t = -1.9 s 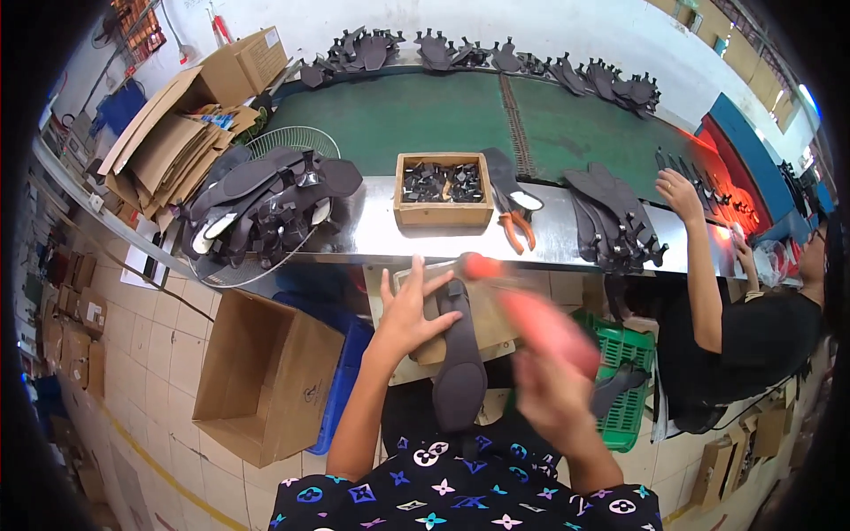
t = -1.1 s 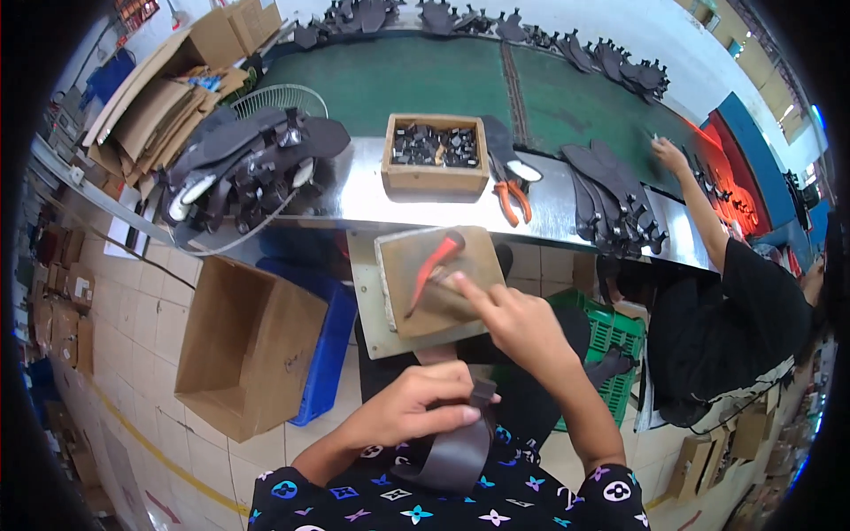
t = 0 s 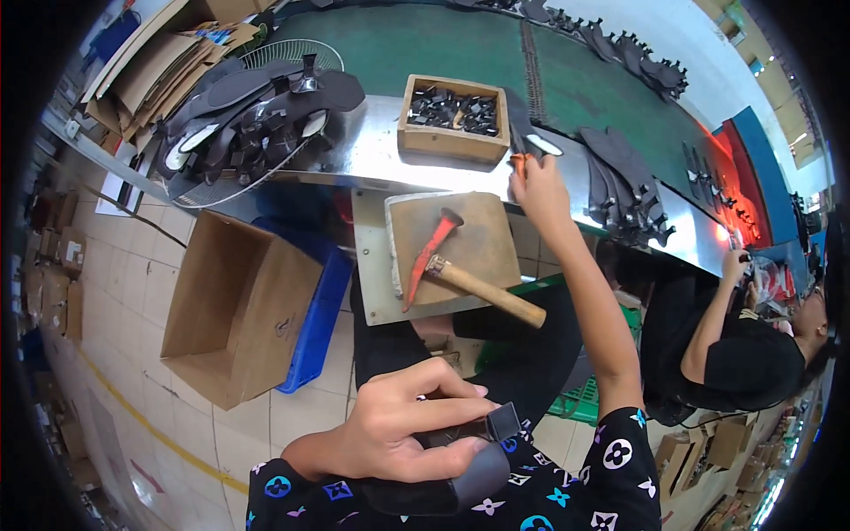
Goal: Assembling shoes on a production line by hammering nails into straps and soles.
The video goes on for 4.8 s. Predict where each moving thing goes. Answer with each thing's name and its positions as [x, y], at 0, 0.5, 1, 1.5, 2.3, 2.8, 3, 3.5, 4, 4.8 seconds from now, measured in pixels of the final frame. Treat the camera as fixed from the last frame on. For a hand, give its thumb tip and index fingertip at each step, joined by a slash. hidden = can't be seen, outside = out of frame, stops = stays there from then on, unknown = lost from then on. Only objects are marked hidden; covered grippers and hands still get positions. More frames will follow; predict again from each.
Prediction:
orange-handled pliers: [519, 159] [565, 178] [576, 311] [559, 406] [558, 408] [559, 411] [563, 417] [562, 428] [570, 412] [538, 346]
black heeled shoe sole: [458, 485] [445, 480] [418, 452] [444, 468] [443, 457] [442, 462] [445, 462] [436, 464] [436, 460] [465, 425]
left hand: [471, 442]/[489, 405] [475, 431]/[490, 429] [443, 425]/[474, 473] [485, 452]/[496, 474] [490, 437]/[500, 454] [484, 443]/[497, 460] [494, 445]/[509, 460] [483, 448]/[505, 453] [483, 421]/[496, 420] [475, 365]/[474, 369]
right hand: [509, 179]/[526, 167] [591, 187]/[581, 207] [586, 374]/[552, 387] [587, 436]/[543, 412] [586, 441]/[554, 418] [584, 446]/[557, 421] [584, 452]/[565, 429] [580, 465]/[573, 443] [588, 459]/[579, 442] [575, 398]/[569, 386]

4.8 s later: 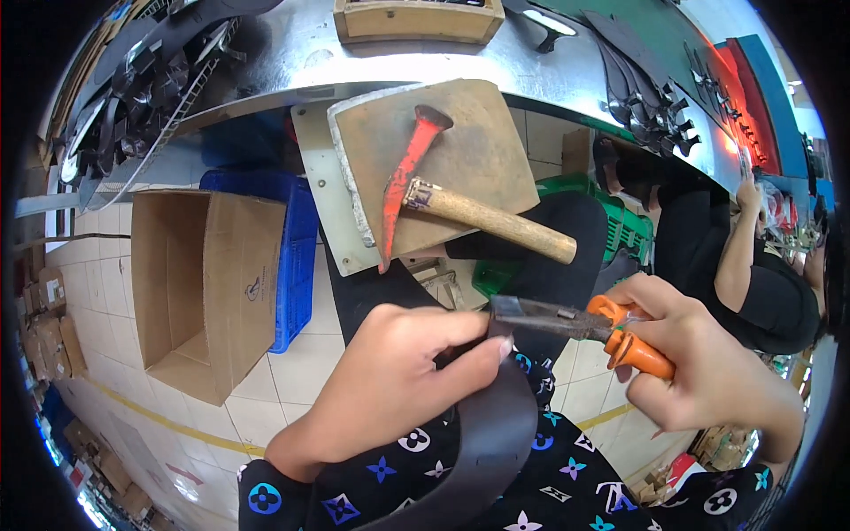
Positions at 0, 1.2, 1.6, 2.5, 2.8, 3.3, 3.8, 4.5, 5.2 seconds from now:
orange-handled pliers: [598, 328] [640, 381] [632, 377] [632, 404] [641, 380] [574, 59] [579, 48] stops
black heeled shoe sole: [494, 431] [540, 502] [535, 477] [540, 520] [544, 503] outside outside outside [511, 530]
left hand: [499, 348]/[494, 344] [575, 443]/[584, 430] [568, 404]/[564, 409] [581, 461]/[556, 465] [575, 441]/[570, 442] [543, 521]/[550, 497] [589, 491]/[568, 512] [574, 520]/outside [566, 464]/[556, 479]
right hand: [634, 384]/[621, 361] [664, 418]/[639, 381] [641, 430]/[640, 387] [669, 440]/[640, 411] [672, 424]/[649, 392] [574, 76]/[578, 69] [588, 474]/[583, 445] [579, 516]/[586, 476] [566, 455]/[555, 419]

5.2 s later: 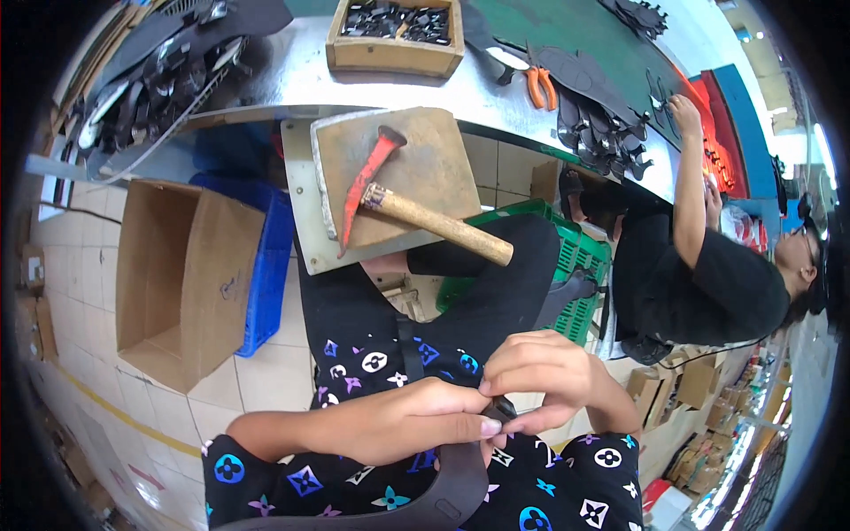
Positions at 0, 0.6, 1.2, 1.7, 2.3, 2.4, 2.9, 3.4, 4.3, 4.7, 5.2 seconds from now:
red-headed hammer with wooden handle: [402, 208] [402, 208] [402, 208] [394, 203] [477, 175] [498, 175] [605, 168] [394, 185] [393, 193] stops
black heeled shoe sole: [445, 502] [355, 517] [439, 511] [433, 453] [402, 226] [408, 231] [408, 240] [434, 443] [424, 514] [423, 521] [452, 452]
left hand: [496, 431]/[492, 455] [481, 476]/[475, 494] [471, 483]/[467, 472] [464, 384]/[477, 396] [383, 145]/[379, 131] [390, 158]/[385, 132] [386, 183]/[389, 151] [451, 375]/[428, 386] [477, 489]/[478, 492] [471, 488]/[447, 476] [467, 380]/[480, 390]
right hand: [501, 431]/[486, 391] [499, 473]/[491, 447] [500, 466]/[494, 440] [432, 245]/[441, 184] [476, 249]/[488, 208] [494, 242]/[514, 199] [558, 226]/[555, 203] [436, 241]/[435, 199] [514, 489]/[511, 451] [508, 491]/[507, 449] [499, 359]/[478, 312]

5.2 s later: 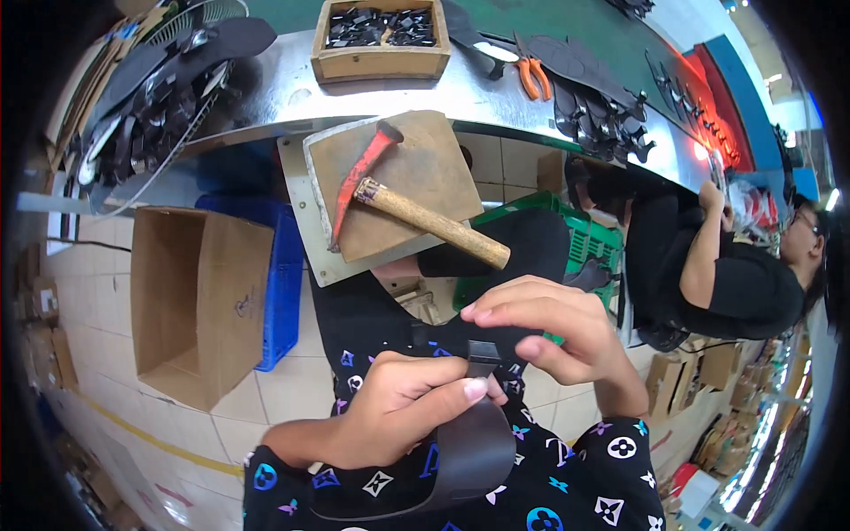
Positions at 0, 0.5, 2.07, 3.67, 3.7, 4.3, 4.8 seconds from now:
black heeled shoe sole: [467, 458] [393, 402] hidden [114, 297] [90, 305] hidden hidden
black heeled shoe sole: hidden hidden hidden hidden hidden [618, 87] [320, 186]
left hand: [478, 387]/[493, 394] [371, 292]/[403, 291] [398, 282]/[400, 281] [171, 343]/[173, 319] [149, 350]/[150, 322] [121, 42]/[129, 51] [375, 237]/[263, 85]
right hand: [509, 364]/[484, 317] [553, 272]/[531, 297] [343, 270]/[338, 261] [327, 326]/[330, 324] [333, 336]/[340, 342] [615, 107]/[632, 110] [500, 341]/[464, 138]

